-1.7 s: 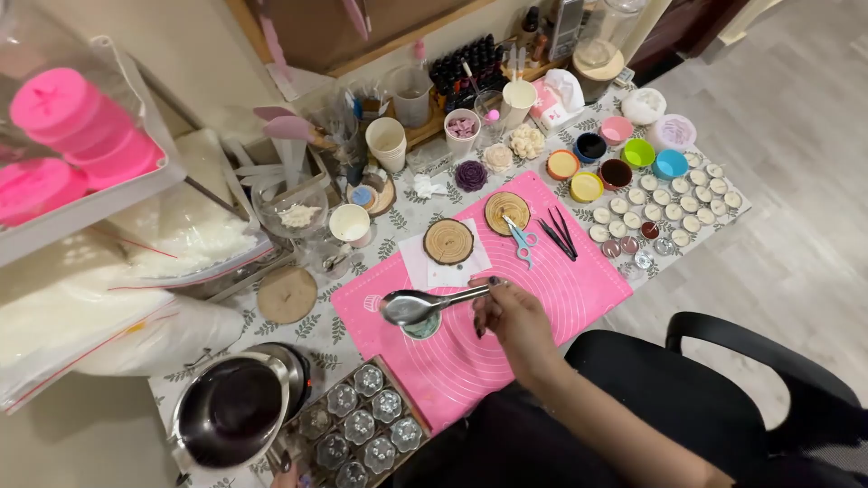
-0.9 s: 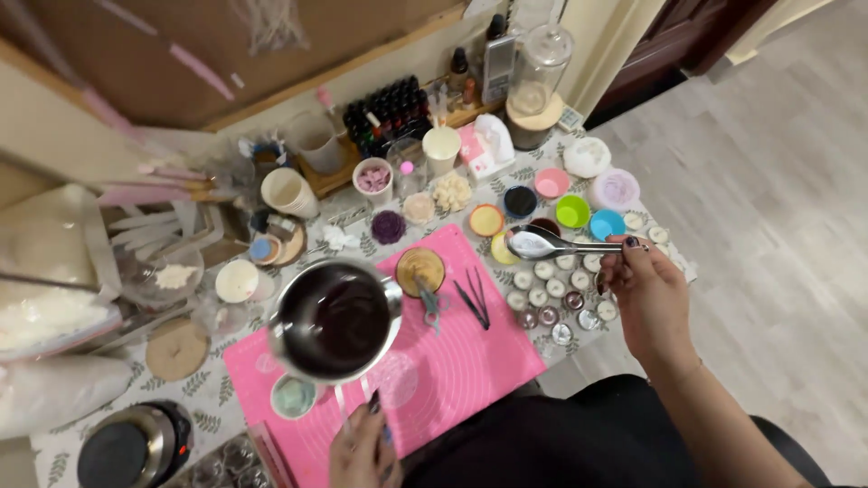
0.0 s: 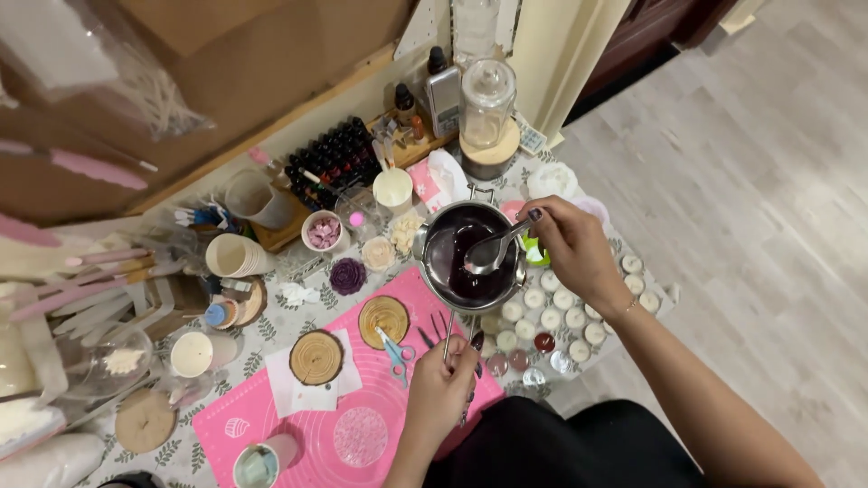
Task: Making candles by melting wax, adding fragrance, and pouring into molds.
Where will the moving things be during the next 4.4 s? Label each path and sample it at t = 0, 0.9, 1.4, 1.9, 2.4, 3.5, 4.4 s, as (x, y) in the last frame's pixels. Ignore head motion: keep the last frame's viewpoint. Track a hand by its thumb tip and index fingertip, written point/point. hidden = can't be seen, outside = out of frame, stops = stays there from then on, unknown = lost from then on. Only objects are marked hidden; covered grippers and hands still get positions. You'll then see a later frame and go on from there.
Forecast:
steel melting pot with wire handle: (471, 256) (485, 223) (476, 226) (469, 223) (457, 229) (470, 223) (480, 222)
metal spoon: (499, 243) (510, 227) (518, 219) (525, 209) (541, 206) (519, 192) (506, 217)
left hand: (473, 348)/(473, 368) (493, 296)/(493, 313) (488, 294)/(489, 310) (483, 291)/(486, 306) (476, 298)/(477, 315) (480, 291)/(481, 310) (488, 290)/(489, 305)
right hand: (536, 213)/(523, 218) (549, 199)/(537, 209) (561, 190)/(547, 200) (570, 184)/(556, 192) (586, 188)/(572, 193) (560, 178)/(548, 181) (545, 188)/(532, 198)

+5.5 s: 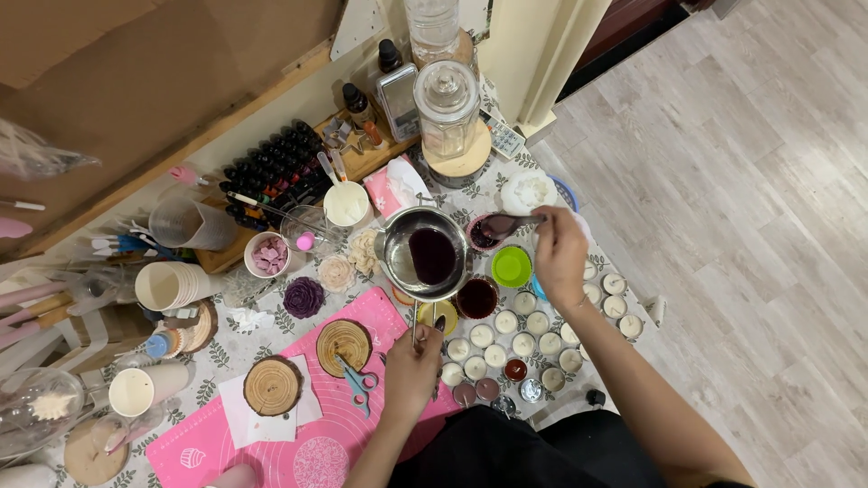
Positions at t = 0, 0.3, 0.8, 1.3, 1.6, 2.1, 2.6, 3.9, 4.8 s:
steel melting pot with wire handle: (423, 253) (424, 247) (444, 246) (450, 244) (444, 243) (428, 249) (428, 247) (439, 244) (428, 248)
metal spoon: (510, 222) (510, 227) (476, 215) (481, 244) (481, 234) (516, 220) (495, 240) (482, 230) (504, 229)
right hand: (546, 217)/(538, 214) (540, 238)/(530, 228) (515, 197)/(503, 198) (509, 213)/(496, 220) (527, 203)/(514, 212) (568, 198)/(553, 204) (521, 250)/(512, 240) (527, 199)/(513, 208) (534, 230)/(527, 223)

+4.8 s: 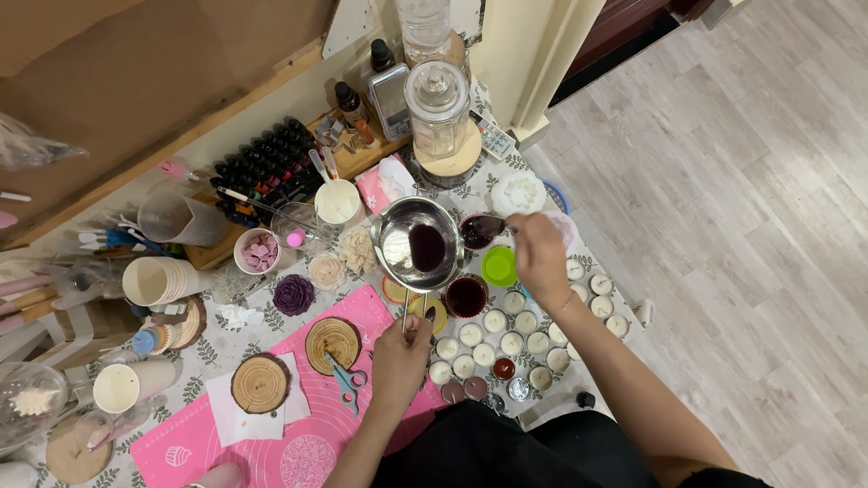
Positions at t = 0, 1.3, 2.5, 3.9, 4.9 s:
steel melting pot with wire handle: (418, 244) (434, 240) (411, 241) (440, 239) (416, 241)
metal spoon: (492, 225) (456, 241) (491, 228) (459, 245) (513, 217)
right hand: (521, 226)/(514, 220) (497, 208)/(485, 218) (525, 233)/(517, 227) (500, 211)/(487, 222) (560, 200)/(546, 206)

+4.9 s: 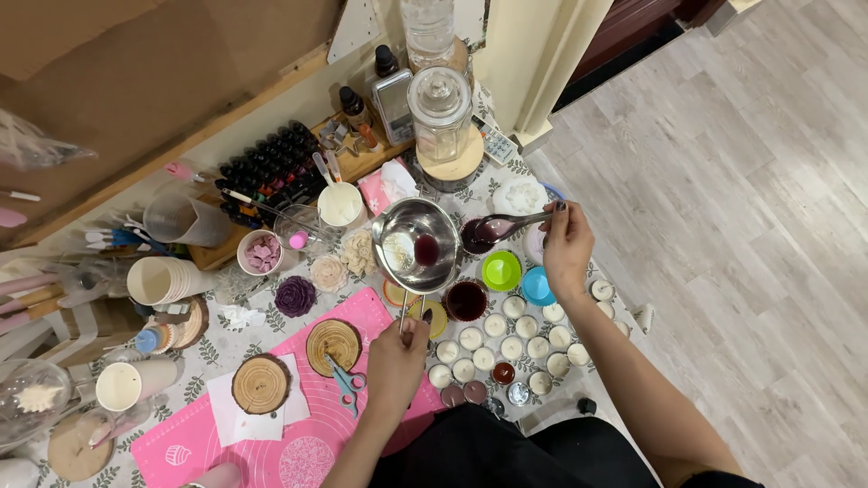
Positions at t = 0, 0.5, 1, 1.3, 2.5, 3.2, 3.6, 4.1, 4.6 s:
steel melting pot with wire handle: (416, 245) (412, 245) (423, 246) (423, 247) (414, 245) (411, 241) (430, 240) (434, 239) (414, 247)
metal spoon: (513, 222) (496, 236) (455, 226) (452, 226) (511, 227) (505, 227) (453, 218) (456, 251) (517, 221)
right hand: (560, 206)/(546, 211) (522, 256)/(512, 246) (490, 221)/(478, 213) (476, 212)/(467, 209) (556, 214)/(545, 217) (535, 233)/(527, 225) (485, 211)/(477, 208) (501, 218)/(488, 227) (574, 207)/(556, 213)

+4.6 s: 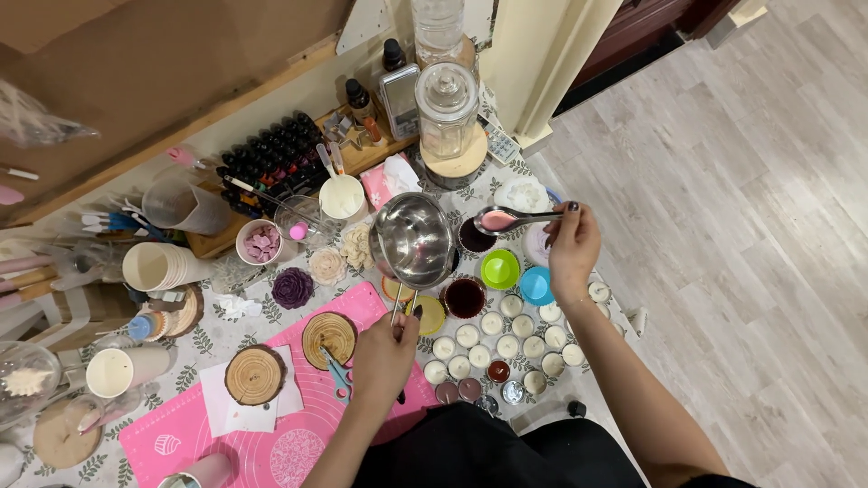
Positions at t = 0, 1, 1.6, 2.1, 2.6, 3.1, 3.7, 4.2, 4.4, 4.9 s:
steel melting pot with wire handle: (412, 240) (422, 241) (439, 243) (409, 247) (405, 247) (421, 246) (424, 246) (396, 250) stops
metal spoon: (515, 218) (461, 225) (462, 254) (512, 222) (493, 236) (450, 235) (457, 254) (495, 233) (487, 233) (504, 231)
left hand: (413, 318)/(408, 332) (417, 322)/(411, 334) (429, 324)/(420, 336) (407, 328)/(401, 337) (405, 327)/(400, 338) (412, 327)/(407, 339) (418, 326)/(412, 338) (396, 328)/(392, 341) (397, 330)/(392, 340) (399, 340)/(401, 353)
right hand: (572, 207)/(554, 212) (503, 231)/(493, 223) (510, 230)/(496, 236) (560, 220)/(547, 220) (522, 262)/(513, 246) (489, 245)/(481, 233) (513, 243)/(496, 247) (524, 251)/(518, 239) (508, 267)/(504, 252) (547, 243)/(535, 241)

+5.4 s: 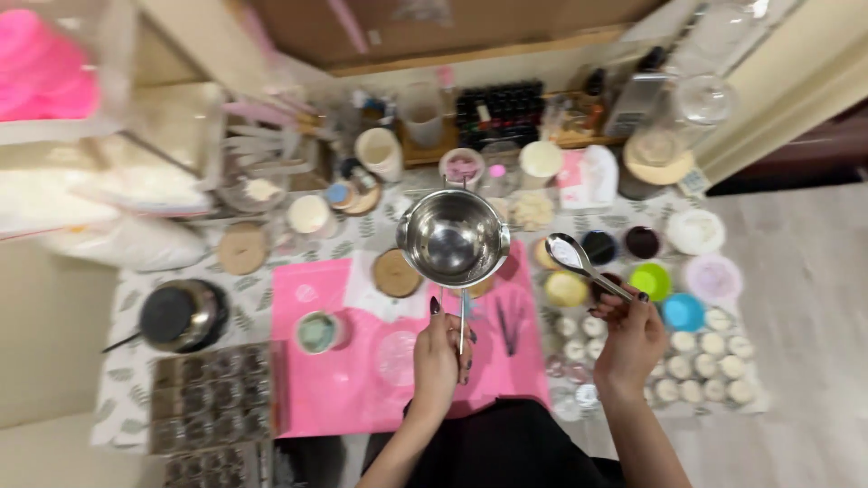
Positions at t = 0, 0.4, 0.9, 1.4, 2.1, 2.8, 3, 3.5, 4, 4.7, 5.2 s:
steel melting pot with wire handle: (453, 237) (387, 264) stops
metal spoon: (587, 270) (491, 308) (453, 304) (350, 268) (313, 259) (320, 263) (301, 280) (244, 320) (247, 331) (281, 333) (274, 366)
crumpled white tissue: (408, 211) (408, 211) (408, 211) (408, 211) (408, 211) (403, 291) (398, 296) (353, 325) (351, 341) (327, 333) (347, 307)
left hand: (437, 312)/(469, 340) (369, 316)/(386, 343) (378, 339)/(348, 313) (387, 311)/(404, 308) (345, 292)/(364, 282) (339, 307)/(358, 300) (318, 330)/(338, 318) (259, 371)/(280, 364) (259, 383)/(283, 377) (254, 399)/(270, 388) (258, 415)/(260, 424)
right hand: (644, 298)/(627, 288) (528, 351)/(523, 335) (495, 356)/(492, 340) (404, 315)/(405, 303) (423, 208)/(416, 203) (413, 316)/(408, 318) (401, 312)/(396, 308) (319, 337)/(315, 323) (325, 340)/(324, 329) (270, 390)/(252, 369) (278, 341)/(276, 325)

